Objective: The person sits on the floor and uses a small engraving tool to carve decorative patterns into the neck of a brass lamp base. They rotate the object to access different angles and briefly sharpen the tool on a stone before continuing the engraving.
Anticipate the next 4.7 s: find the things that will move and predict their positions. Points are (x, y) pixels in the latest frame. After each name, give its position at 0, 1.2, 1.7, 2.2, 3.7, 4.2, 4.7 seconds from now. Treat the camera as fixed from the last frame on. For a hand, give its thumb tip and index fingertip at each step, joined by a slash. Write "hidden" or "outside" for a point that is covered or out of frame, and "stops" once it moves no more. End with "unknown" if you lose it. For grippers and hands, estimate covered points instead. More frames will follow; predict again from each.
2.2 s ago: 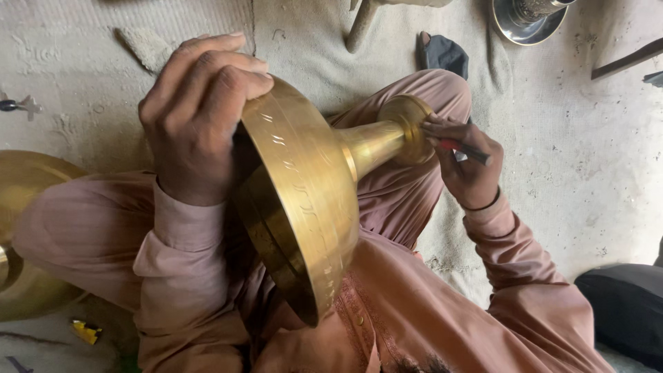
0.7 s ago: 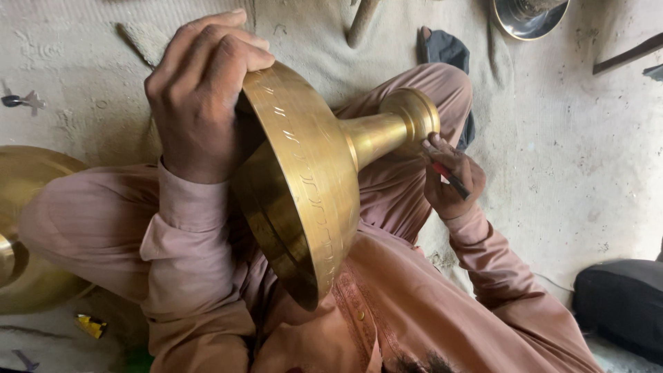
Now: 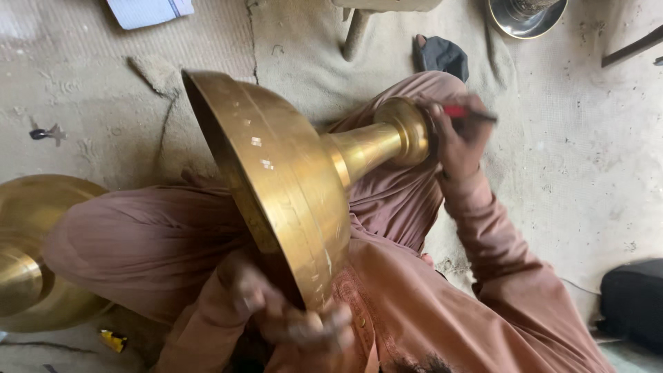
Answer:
engraved brass lamp base: (311, 176) (316, 195) (317, 197) stops
engraving tool with red band: (461, 112) (449, 132) (455, 140) (454, 162) (441, 133) (444, 145) (445, 173)
left hand: (346, 300)/(335, 308) (268, 123)/(266, 137) (266, 112)/(262, 120) (255, 97)/(252, 115) (253, 110)/(254, 129) (260, 107)/(255, 122) (259, 105)/(251, 123)
right hand: (434, 106)/(443, 103) (432, 134)/(433, 128) (434, 143)/(438, 137) (431, 154)/(441, 150) (426, 134)/(427, 127) (427, 145)/(431, 138) (425, 158)/(434, 157)

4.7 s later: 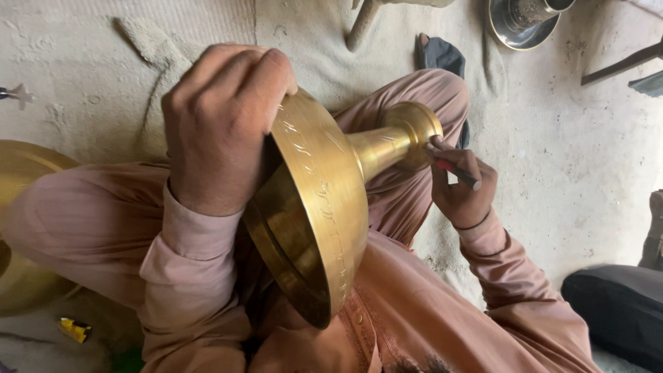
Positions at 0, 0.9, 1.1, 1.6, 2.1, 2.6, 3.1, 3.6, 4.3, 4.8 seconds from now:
engraved brass lamp base: (334, 181) (317, 151) (322, 153) (349, 165) (346, 171) (343, 168) (336, 163) (334, 162) (337, 158) (329, 156)
engraving tool with red band: (450, 168) (478, 116) (479, 99) (459, 128) (455, 120) (461, 141) (456, 164) (445, 184) (462, 146) (443, 116)
left hand: (285, 74)/(275, 92) (357, 260)/(366, 259) (353, 233)/(328, 223) (327, 157)/(316, 160) (331, 140)/(319, 154) (321, 112)/(312, 125) (296, 72)/(295, 83) (296, 60)/(287, 77) (311, 75)/(301, 87) (297, 98)/(297, 111)
right hand: (431, 152)/(440, 151) (453, 106)/(457, 108) (447, 96)/(453, 96) (437, 126)/(441, 121) (432, 129)/(438, 123) (439, 137)/(445, 131) (432, 146)/(444, 147) (429, 161)/(438, 163) (438, 132)/(443, 131) (427, 116)/(429, 109)

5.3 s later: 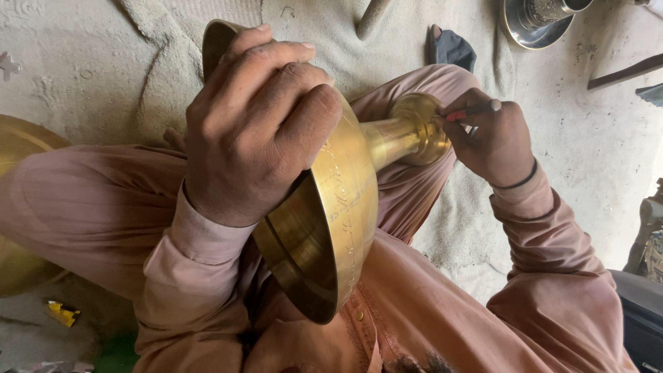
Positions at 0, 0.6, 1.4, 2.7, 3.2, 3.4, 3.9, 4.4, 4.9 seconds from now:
engraved brass lamp base: (348, 164) (344, 162) (345, 158) (342, 151) (340, 156) (343, 158) (327, 122) (308, 137) outside
engraving tool with red band: (464, 113) (465, 123) (466, 155) (437, 192) (501, 111) (445, 58) (439, 58) (395, 17) outside
left hand: (311, 91)/(315, 103) (305, 86)/(311, 94) (297, 62)/(301, 70) (285, 36)/(297, 40) (309, 37)/(309, 34) (335, 192)/(317, 149) (327, 259)/(311, 246) (224, 284)/(210, 248) outside
right hand: (438, 122)/(447, 116) (442, 123)/(450, 120) (444, 139)/(453, 139) (425, 165)/(433, 168) (476, 97)/(484, 101) (427, 57)/(427, 61) (421, 61)/(421, 65) (450, 104)/(433, 112) outside

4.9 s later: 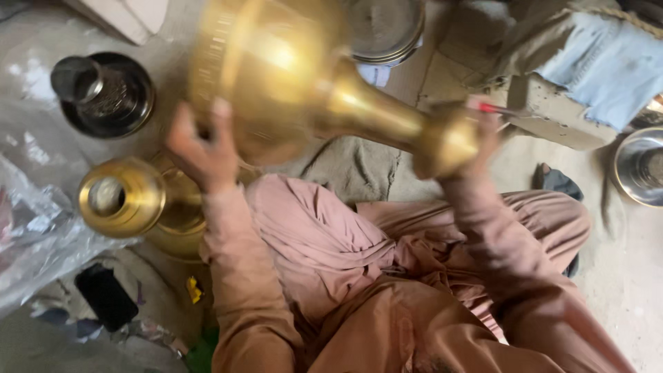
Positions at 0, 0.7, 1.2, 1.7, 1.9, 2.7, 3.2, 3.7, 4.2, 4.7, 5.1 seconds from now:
engraved brass lamp base: (311, 91) (199, 67) stops
engraving tool with red band: (490, 109) (356, 71) (402, 216) (458, 257) (505, 266) hidden hidden hidden hidden hidden hidden
dark grey rag: (559, 183) (559, 183) (559, 183) (559, 183) (559, 183) (572, 217) (569, 208) (564, 204) stops
left hand: (217, 104)/(214, 115) (317, 82)/(294, 49) unknown
right hand: (485, 111)/(460, 118) (348, 53)/(350, 54) (392, 219)/(393, 216) (450, 261)/(453, 251) (495, 265)/(513, 256) (542, 223)/(558, 219) (536, 218)/(555, 215) (537, 205)/(561, 205) (540, 195)/(566, 198) (535, 200)/(562, 200) (538, 207)/(562, 199)

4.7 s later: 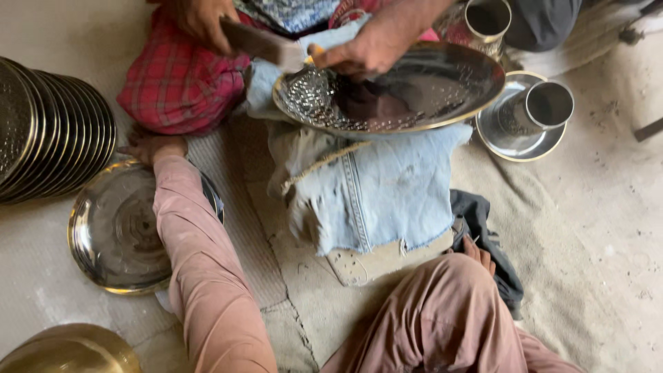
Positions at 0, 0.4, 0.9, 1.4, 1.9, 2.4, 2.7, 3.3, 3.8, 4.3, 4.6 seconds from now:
engraving tool with red band: hidden hidden hidden hidden (582, 329) (430, 351) (337, 365) (322, 360) (311, 357) (324, 322) (325, 318)
flat grey sharpening stone: hidden hidden hidden (196, 297) (301, 321) outside (304, 372) (284, 322) (279, 346) (285, 319) (286, 302)
left hand: (186, 123)/(139, 105) (187, 99)/(144, 81) (162, 136)/(115, 138) (217, 291)/(173, 303) (331, 332)/(319, 336) outside/(299, 371) outside (270, 347)/(254, 340) outside/(307, 357) (290, 316)/(280, 301) (297, 322)/(295, 294)
right hand: (445, 244)/(466, 227) (453, 246)/(466, 224) (456, 250)/(473, 224) (470, 268)/(483, 244) (551, 321)/(588, 279) outside outside/(322, 360) (300, 344)/(303, 305) (326, 362)/(317, 355) (313, 328)/(306, 314) (310, 317)/(309, 307)

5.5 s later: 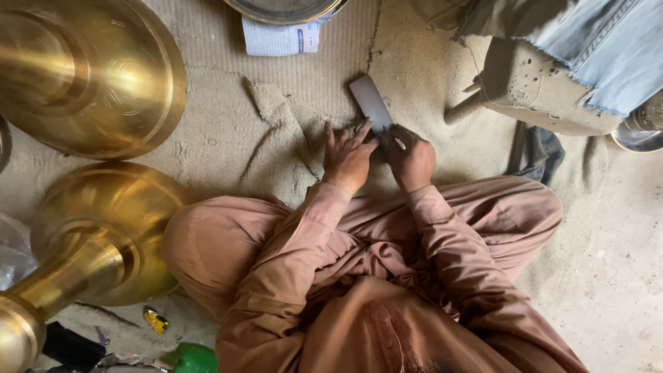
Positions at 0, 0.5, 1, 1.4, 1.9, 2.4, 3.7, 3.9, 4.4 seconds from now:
engraving tool with red band: (397, 143) (396, 144) (391, 129) (392, 132) (395, 143) (391, 129) (390, 128) (397, 146) (390, 129)
left hand: (363, 150)/(378, 140) (360, 151)/(379, 138) (357, 155)/(375, 143) (352, 154)/(374, 141) (350, 156)/(377, 144) stops
right hand: (387, 135)/(390, 128) (376, 125)/(383, 122) (375, 122)/(381, 119) (378, 123)/(380, 122) (377, 123)/(383, 118) (377, 122)/(379, 122) (377, 119)/(380, 118) (375, 123)/(379, 121) (382, 122)/(382, 118)

